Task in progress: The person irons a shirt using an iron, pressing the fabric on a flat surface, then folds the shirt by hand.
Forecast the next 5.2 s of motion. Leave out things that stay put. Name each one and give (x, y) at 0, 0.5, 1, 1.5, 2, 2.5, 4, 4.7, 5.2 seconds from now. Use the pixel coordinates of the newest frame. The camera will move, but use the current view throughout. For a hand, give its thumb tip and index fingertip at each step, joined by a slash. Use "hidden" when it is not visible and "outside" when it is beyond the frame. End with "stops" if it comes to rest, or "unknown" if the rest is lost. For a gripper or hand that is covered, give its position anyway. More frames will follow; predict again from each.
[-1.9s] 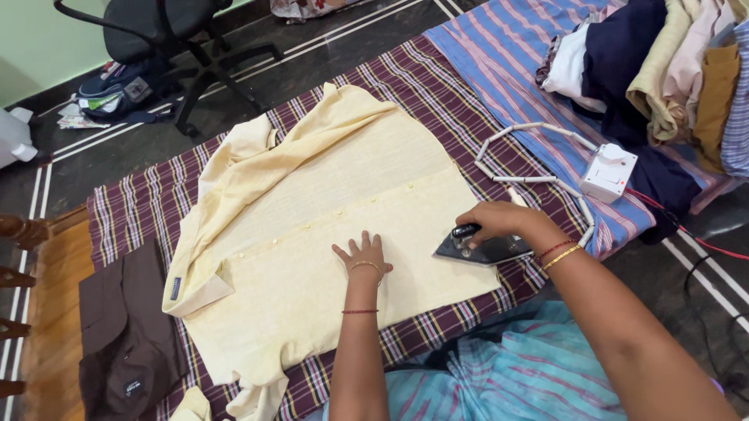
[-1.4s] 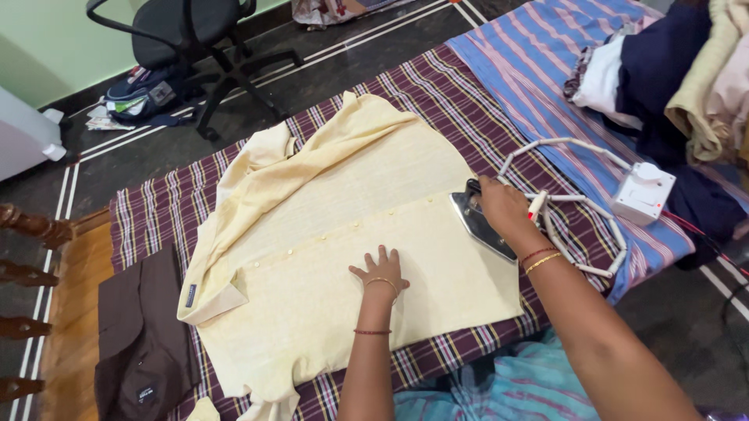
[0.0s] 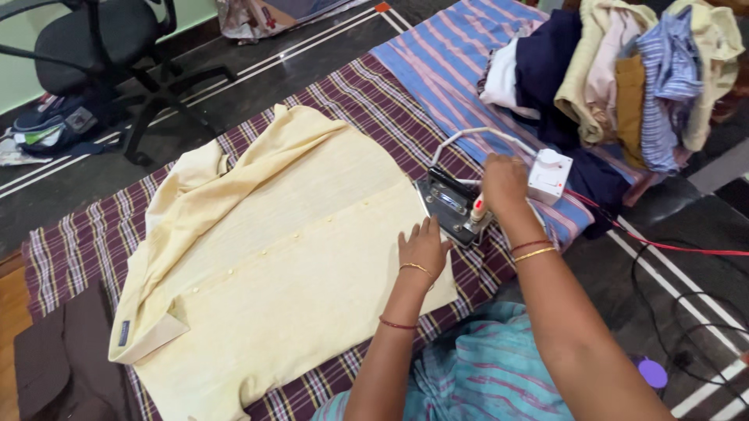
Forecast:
pale yellow shirt: (275, 255) (275, 255) (275, 255) (275, 255) (275, 255) (236, 259) (232, 257) (241, 252) (261, 251)
left hand: (450, 244)/(433, 216) (468, 233)/(455, 203) (465, 239)/(453, 206) (385, 246)/(367, 220) (233, 298)/(226, 301) (160, 309)/(150, 304) (167, 301)/(165, 299) (173, 303)/(166, 302) (170, 309)/(170, 306)
right hand: (488, 166)/(490, 167) (536, 193)/(538, 185) (534, 191)/(540, 178) (390, 202)/(380, 185) (283, 272)/(272, 259) (147, 271)/(131, 260) (169, 301)/(159, 297) (242, 250)/(243, 246) (326, 210)/(331, 215)

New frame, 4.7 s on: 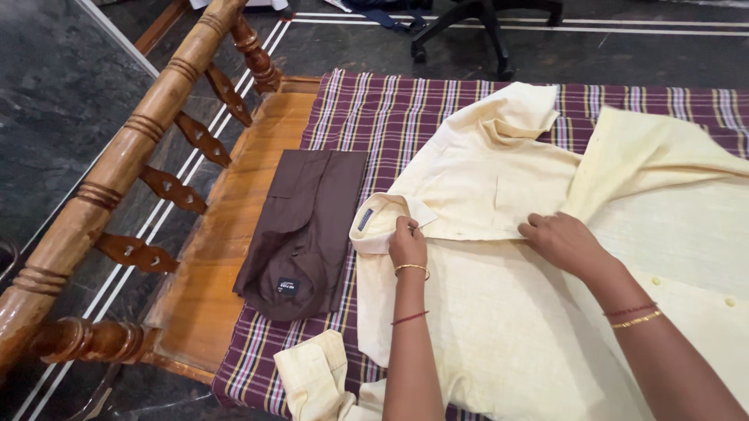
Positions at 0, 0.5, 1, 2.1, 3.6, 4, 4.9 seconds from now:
pale yellow shirt: (544, 251) (555, 261) (566, 281) (564, 285) (532, 264) (545, 261) (568, 278)
left hand: (416, 230)/(413, 225) (412, 235)/(413, 231) (414, 240)/(415, 238) (608, 297)/(619, 283) (703, 310)/(712, 302) (709, 312)/(714, 304) (698, 317)/(713, 308)
right hand: (528, 240)/(533, 237) (655, 268)/(655, 277) (704, 309)/(706, 312) (740, 283)/(736, 270) outside (699, 211)/(699, 194) outside

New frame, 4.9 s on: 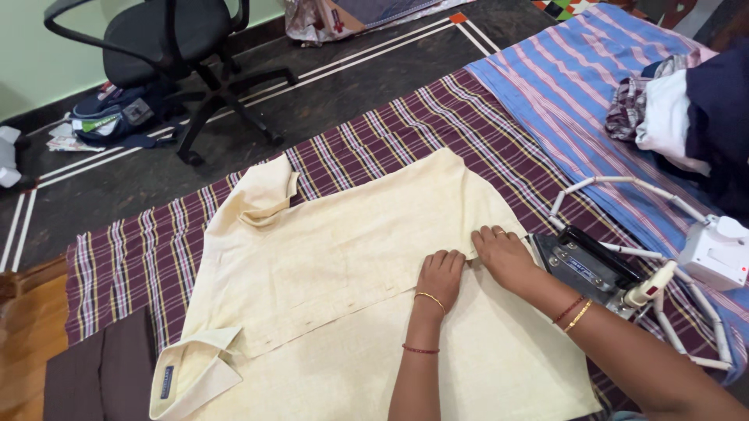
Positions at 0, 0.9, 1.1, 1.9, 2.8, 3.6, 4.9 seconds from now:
left hand: (459, 269)/(462, 257) (366, 274)/(363, 277) (260, 302)/(260, 312) (220, 339)/(207, 346) (236, 272)/(212, 266) (228, 263)/(206, 255) (217, 279)/(211, 277)
right hand: (488, 254)/(481, 238) (420, 288)/(401, 265) (357, 330)/(343, 303) (298, 372)/(285, 344) (354, 275)/(354, 249) (310, 293)/(304, 268) unknown

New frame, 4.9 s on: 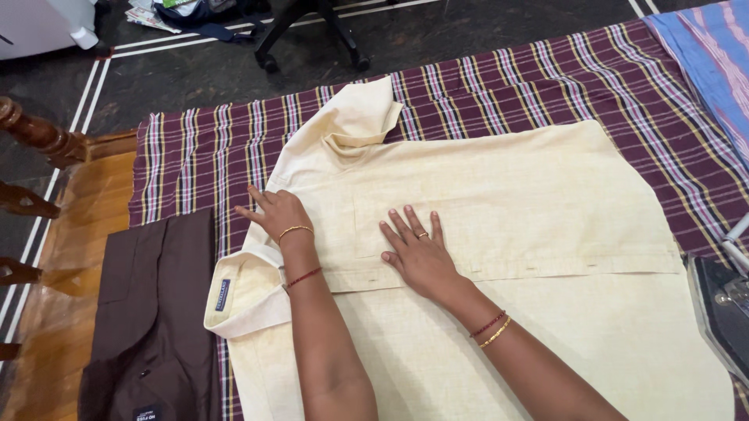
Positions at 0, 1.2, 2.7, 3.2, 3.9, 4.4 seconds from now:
pale yellow shirt: (462, 281) (455, 291) (455, 291) (455, 291) (455, 291) (455, 301)
left hand: (287, 208)/(281, 204) (285, 202)/(283, 182) (503, 225)/(492, 194) (545, 272)/(533, 239) (569, 305)/(560, 268) (583, 314)/(581, 278)

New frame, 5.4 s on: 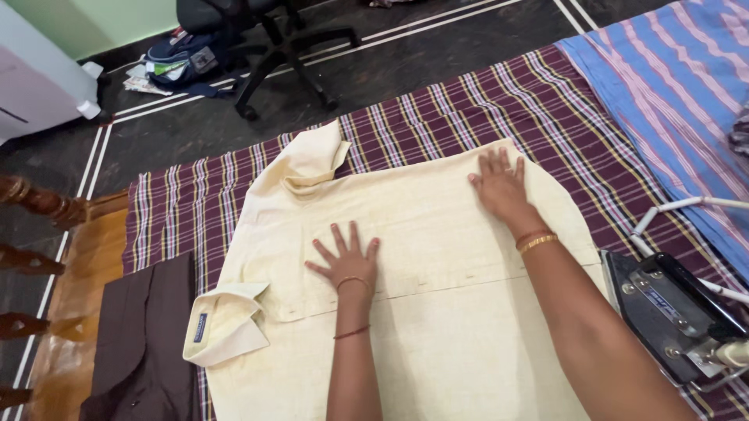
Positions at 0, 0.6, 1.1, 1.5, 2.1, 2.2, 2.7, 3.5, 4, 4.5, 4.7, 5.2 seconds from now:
black electric iron: (669, 313) (669, 313) (659, 314) (652, 314) (639, 314) (640, 315) (649, 313) (358, 282) (325, 267) (298, 258) (286, 253) (267, 252)
left hand: (375, 241)/(351, 223) (378, 208)/(360, 188) (288, 273)/(261, 261) (353, 279)/(330, 257) (574, 333)/(550, 292) (571, 333)/(547, 293) (487, 338)/(468, 301) (272, 312)/(261, 323) (255, 319)/(234, 320) (258, 319)/(236, 317) (257, 319)/(237, 312) (264, 318)/(246, 304)
right hand: (470, 173)/(479, 152) (400, 203)/(397, 184) (328, 275)/(321, 251) (393, 293)/(384, 265) (642, 284)/(658, 262) (643, 289)/(658, 271) (643, 300)/(670, 283) (326, 270)/(334, 246) (295, 265)/(294, 243) (265, 249)/(273, 234) (254, 240)/(264, 227) (229, 236)/(242, 221)

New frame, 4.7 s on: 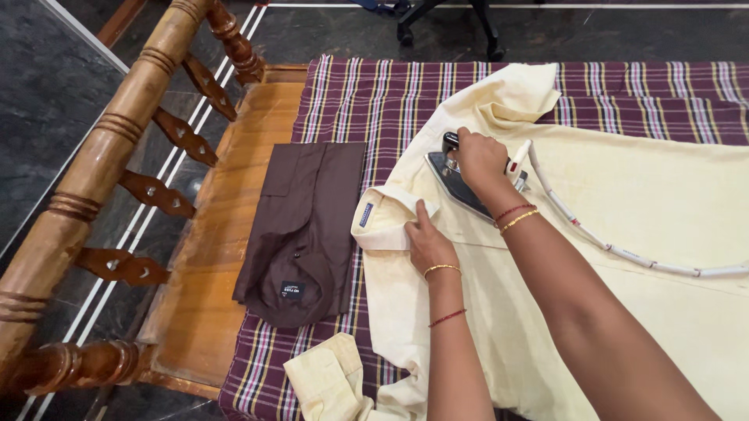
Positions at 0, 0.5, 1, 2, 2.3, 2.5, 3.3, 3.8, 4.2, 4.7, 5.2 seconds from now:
black electric iron: (466, 179) (447, 171) (437, 182) (438, 189) (483, 189) (506, 189) (492, 172) (532, 190) (592, 199) (622, 207) (586, 182)
left hand: (433, 226)/(417, 212) (434, 228)/(422, 209) (433, 228)/(419, 209) (434, 228)/(423, 209) (438, 225)/(434, 206) (485, 217)/(479, 195) (491, 230)/(457, 206) (496, 227)/(460, 204) (494, 227)/(457, 205) (547, 228)/(512, 196) (563, 229)/(537, 200)
right hand: (449, 154)/(463, 145) (427, 142)/(444, 132) (412, 171)/(425, 155) (414, 170)/(422, 153) (459, 174)/(469, 158) (486, 172)/(500, 158) (472, 144)/(488, 134) (514, 164)/(531, 152) (573, 178)/(592, 168) (605, 183)/(628, 173) (568, 159)/(591, 150)

